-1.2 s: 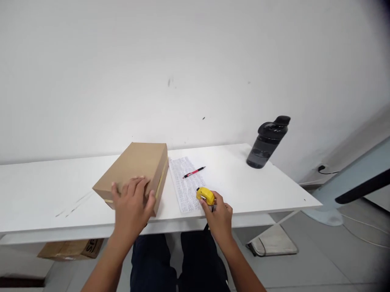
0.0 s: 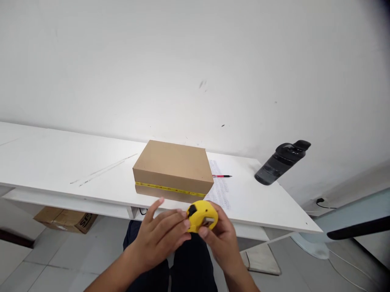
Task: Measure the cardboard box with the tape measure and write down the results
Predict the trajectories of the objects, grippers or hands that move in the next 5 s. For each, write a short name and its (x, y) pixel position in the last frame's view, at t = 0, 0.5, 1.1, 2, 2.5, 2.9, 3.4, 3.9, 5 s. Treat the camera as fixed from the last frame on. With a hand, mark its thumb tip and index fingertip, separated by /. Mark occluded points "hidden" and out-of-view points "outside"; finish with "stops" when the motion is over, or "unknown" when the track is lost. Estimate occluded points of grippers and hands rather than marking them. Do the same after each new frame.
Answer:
cardboard box with yellow tape: (173, 170) (173, 170) (173, 170) (173, 170) (173, 170) (168, 162) (159, 156) (171, 162) (165, 149)
yellow tape measure: (202, 217) (241, 180) (231, 174) (239, 191) (205, 221) (190, 214) (179, 188) (181, 188) (211, 135)
left hand: (183, 232)/(189, 223) (117, 169)/(114, 162) (136, 174)/(137, 163) (140, 194)/(135, 180) (185, 216)/(186, 199) (149, 169)/(148, 156) (121, 180)/(122, 173) (149, 217)/(133, 189) (146, 171)/(150, 142)
right hand: (202, 223)/(206, 202) (236, 185)/(248, 172) (228, 180)/(236, 166) (237, 196)/(239, 182) (206, 226)/(216, 202) (192, 219)/(199, 194) (178, 196)/(190, 159) (182, 196)/(194, 151) (212, 139)/(215, 121)

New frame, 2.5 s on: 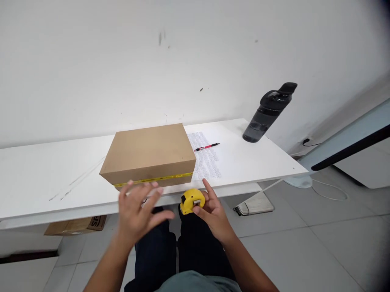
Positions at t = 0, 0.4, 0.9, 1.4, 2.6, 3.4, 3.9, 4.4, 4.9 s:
cardboard box with yellow tape: (149, 157) (143, 153) (127, 151) (135, 155) (128, 142) stops
yellow tape measure: (193, 201) (178, 199) (150, 184) (141, 189) (168, 110) (180, 225) (200, 208) (189, 188) (185, 185)
red and black pen: (207, 147) (207, 147) (207, 147) (207, 147) (207, 147) (207, 147) (207, 147) (208, 149) (204, 158)
left hand: (169, 206)/(163, 191) (119, 168)/(113, 154) (89, 190)/(92, 181) (123, 224)/(93, 203) (92, 181)/(87, 142) unknown
right hand: (193, 207)/(202, 178) (179, 204)/(184, 176) (149, 193)/(157, 145) (142, 199)/(147, 138) (175, 114)/(176, 89) (185, 237)/(179, 194) (216, 148)/(213, 142) (205, 149)/(202, 148) (198, 161)/(203, 171)

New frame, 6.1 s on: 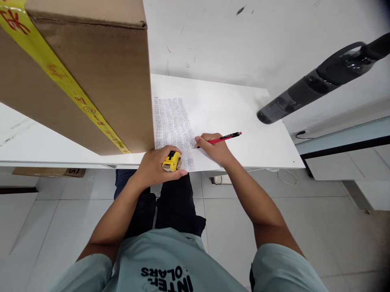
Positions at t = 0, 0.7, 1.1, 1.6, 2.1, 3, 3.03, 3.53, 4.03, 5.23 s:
cardboard box with yellow tape: (78, 69) (78, 69) (78, 69) (78, 69) (78, 69) (78, 69) (78, 69) (159, 68) (122, 109) (112, 120)
yellow tape measure: (172, 161) (172, 161) (172, 161) (172, 162) (171, 164) hidden hidden (303, 144) (221, 147) (201, 134)
red and black pen: (219, 140) (221, 139) (220, 139) (221, 138) (206, 143) (194, 130) stops
left hand: (185, 171)/(179, 154) (185, 171)/(179, 154) (185, 171)/(179, 154) (185, 172)/(179, 154) (185, 178)/(179, 157) (93, 169)/(52, 154) (91, 165)/(60, 152) (84, 163)/(87, 137) (40, 181)/(33, 136) (55, 179)/(40, 159)
right hand: (194, 138)/(200, 150) (197, 136)/(203, 149) (197, 137)/(203, 149) (197, 136)/(203, 149) (199, 134)/(198, 129) unknown

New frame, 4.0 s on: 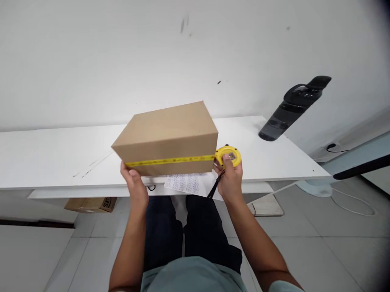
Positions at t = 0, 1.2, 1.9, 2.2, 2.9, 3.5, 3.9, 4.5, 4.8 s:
cardboard box with yellow tape: (167, 140) (156, 149) (153, 149) stops
yellow tape measure: (228, 157) (215, 153) (189, 189) (219, 124) (208, 132) (213, 130) (200, 185) (211, 153) (213, 147)
left hand: (131, 177)/(123, 159) (127, 184)/(118, 174) (151, 207)/(155, 205) (86, 164)/(82, 163) unknown
right hand: (226, 153)/(227, 151) (209, 154)/(212, 151) (187, 197)/(186, 180) (220, 128)/(219, 126) (208, 133)/(208, 122) (216, 135)/(216, 126) (205, 191)/(201, 172) (207, 151)/(213, 151) (210, 145)/(215, 146)

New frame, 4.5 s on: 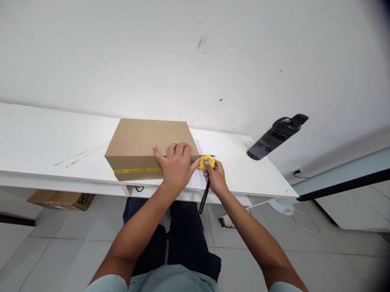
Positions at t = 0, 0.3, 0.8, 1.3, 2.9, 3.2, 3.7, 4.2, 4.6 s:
cardboard box with yellow tape: (152, 149) (155, 149) (165, 153) (166, 151) (166, 151) (166, 151) (149, 141) (140, 142) (140, 142)
yellow tape measure: (207, 162) (209, 157) (233, 152) (194, 191) (202, 212) (197, 212) (160, 206) (163, 179) (165, 179)
left hand: (197, 157)/(191, 147) (174, 179)/(179, 167) (155, 186)/(159, 173) (173, 203)/(181, 207) (169, 224)/(171, 231) (193, 233)/(187, 199) (124, 157)/(115, 142) (121, 193)/(100, 170) (131, 194)/(138, 193)
right hand: (205, 160)/(208, 160) (207, 155)/(211, 156) (230, 153)/(232, 156) (195, 197)/(196, 184) (207, 227)/(206, 183) (200, 217)/(201, 190) (162, 216)/(167, 171) (162, 187)/(167, 145) (163, 196)/(164, 162)

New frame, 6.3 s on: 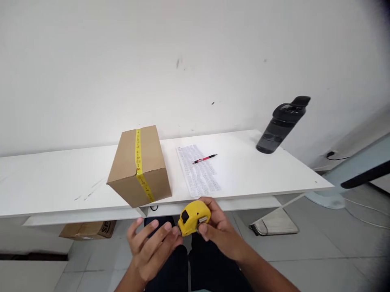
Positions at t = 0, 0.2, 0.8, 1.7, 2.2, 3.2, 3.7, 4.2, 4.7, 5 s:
yellow tape measure: (194, 217) (206, 218) (210, 198) (198, 192) stops
red and black pen: (205, 159) (205, 159) (205, 159) (231, 165) stops
left hand: (174, 235)/(175, 236) (203, 240)/(194, 216) (217, 207)/(210, 192) (203, 197)/(199, 187) stops
right hand: (197, 225)/(194, 207) (209, 223)/(203, 211) (219, 153)/(217, 148) (213, 165)/(221, 173) (212, 168)/(219, 175) (214, 167)/(221, 174) (215, 167)/(222, 174) (215, 167)/(223, 174) stops

